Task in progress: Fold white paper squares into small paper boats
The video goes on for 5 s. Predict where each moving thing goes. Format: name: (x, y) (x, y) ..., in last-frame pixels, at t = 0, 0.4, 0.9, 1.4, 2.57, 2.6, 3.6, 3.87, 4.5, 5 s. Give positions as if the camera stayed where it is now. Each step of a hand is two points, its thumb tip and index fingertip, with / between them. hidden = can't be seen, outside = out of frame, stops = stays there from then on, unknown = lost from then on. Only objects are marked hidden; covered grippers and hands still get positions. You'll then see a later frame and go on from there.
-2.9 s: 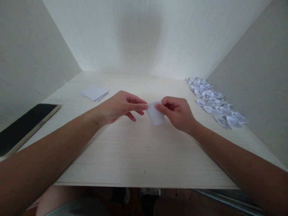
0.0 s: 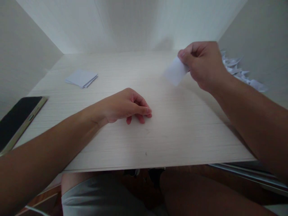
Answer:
white paper square: (177, 71) (162, 94) (159, 97) (151, 88) (147, 72) (146, 71) (150, 74) (151, 74) (150, 73) (149, 76)
left hand: (151, 113)/(149, 116) (146, 103)/(149, 95) (156, 95)/(153, 98) (152, 87)/(148, 87) (144, 80)/(148, 74) (145, 80)/(149, 75) (148, 76)/(144, 71) (149, 71)/(145, 62) (150, 67)/(143, 63) (149, 73)/(146, 65)
right hand: (174, 54)/(178, 66) (155, 79)/(161, 86) (157, 92)/(150, 88) (148, 96)/(151, 100) (152, 79)/(151, 78) (152, 79)/(151, 78) (150, 82)/(157, 85) (150, 80)/(162, 85) (153, 71)/(164, 71) (152, 76)/(153, 66)

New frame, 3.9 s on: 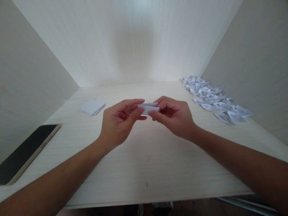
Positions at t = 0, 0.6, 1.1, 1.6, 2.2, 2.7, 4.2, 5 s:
white paper square: (148, 110) (148, 109) (147, 111) (147, 113) (147, 113) (147, 113) (151, 117) (150, 119)
left hand: (147, 108)/(143, 101) (147, 106)/(142, 102) (147, 109)/(144, 103) (147, 111)/(145, 106) (146, 112)/(145, 105) (145, 110)/(144, 105) (152, 120)/(144, 118) (146, 120)/(143, 124)
right hand: (148, 114)/(158, 117) (149, 109)/(158, 107) (149, 112)/(149, 103) (148, 113)/(148, 106) (148, 111)/(148, 107) (149, 110)/(149, 106) (148, 114)/(153, 121) (148, 115)/(152, 121)

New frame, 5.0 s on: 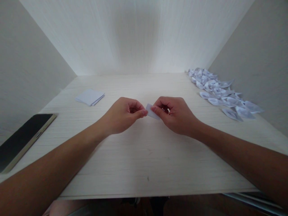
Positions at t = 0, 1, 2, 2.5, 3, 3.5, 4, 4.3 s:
left hand: (149, 112)/(145, 116) (151, 113)/(144, 105) (155, 116)/(152, 103) (155, 119)/(153, 102) (155, 119)/(153, 99) (154, 118)/(153, 100) (154, 116)/(149, 99) (152, 118)/(146, 96)

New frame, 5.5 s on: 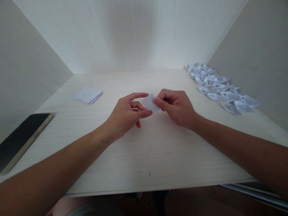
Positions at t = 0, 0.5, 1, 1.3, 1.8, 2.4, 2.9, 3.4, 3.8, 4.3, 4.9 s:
white paper square: (151, 104) (151, 103) (152, 103) (152, 103) (152, 103) (153, 101) (152, 100) (153, 102) (150, 102) (150, 114) (137, 138)
left hand: (155, 112)/(149, 96) (153, 107)/(149, 94) (150, 102)/(147, 91) (147, 99)/(146, 91) (149, 100)/(146, 92) (151, 102)/(147, 95) (148, 99)/(147, 93) (147, 98)/(149, 92) (150, 97)/(143, 99) (148, 114)/(148, 104) (136, 130)/(135, 122)
right hand: (151, 98)/(158, 107) (150, 98)/(159, 106) (151, 98)/(159, 106) (151, 98)/(159, 106) (150, 97)/(158, 105) (153, 96)/(157, 103) (156, 91)/(152, 101) (156, 93)/(148, 104) (150, 97)/(150, 105) (150, 109)/(148, 106) (145, 137)/(142, 134)

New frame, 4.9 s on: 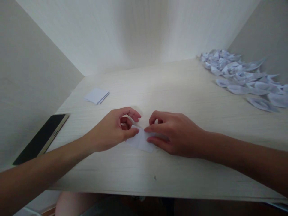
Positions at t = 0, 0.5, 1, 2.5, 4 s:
left hand: (141, 130)/(140, 122) (136, 132)/(134, 117) (138, 132)/(135, 118) (130, 136)/(138, 136) (136, 138)/(143, 138)
right hand: (151, 138)/(148, 135) (148, 137)/(149, 135) (149, 137)/(150, 135) (151, 138)/(151, 143) (153, 136)/(152, 143)

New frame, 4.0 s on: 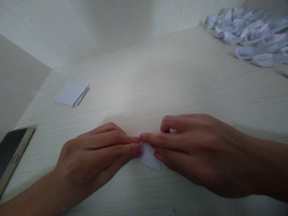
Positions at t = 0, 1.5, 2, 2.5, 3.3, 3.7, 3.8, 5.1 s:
white paper square: (147, 154) (146, 153) (145, 153) (144, 151) (147, 151) (145, 161) (141, 157) (134, 159)
right hand: (162, 148)/(158, 153) (160, 148)/(152, 151) unknown

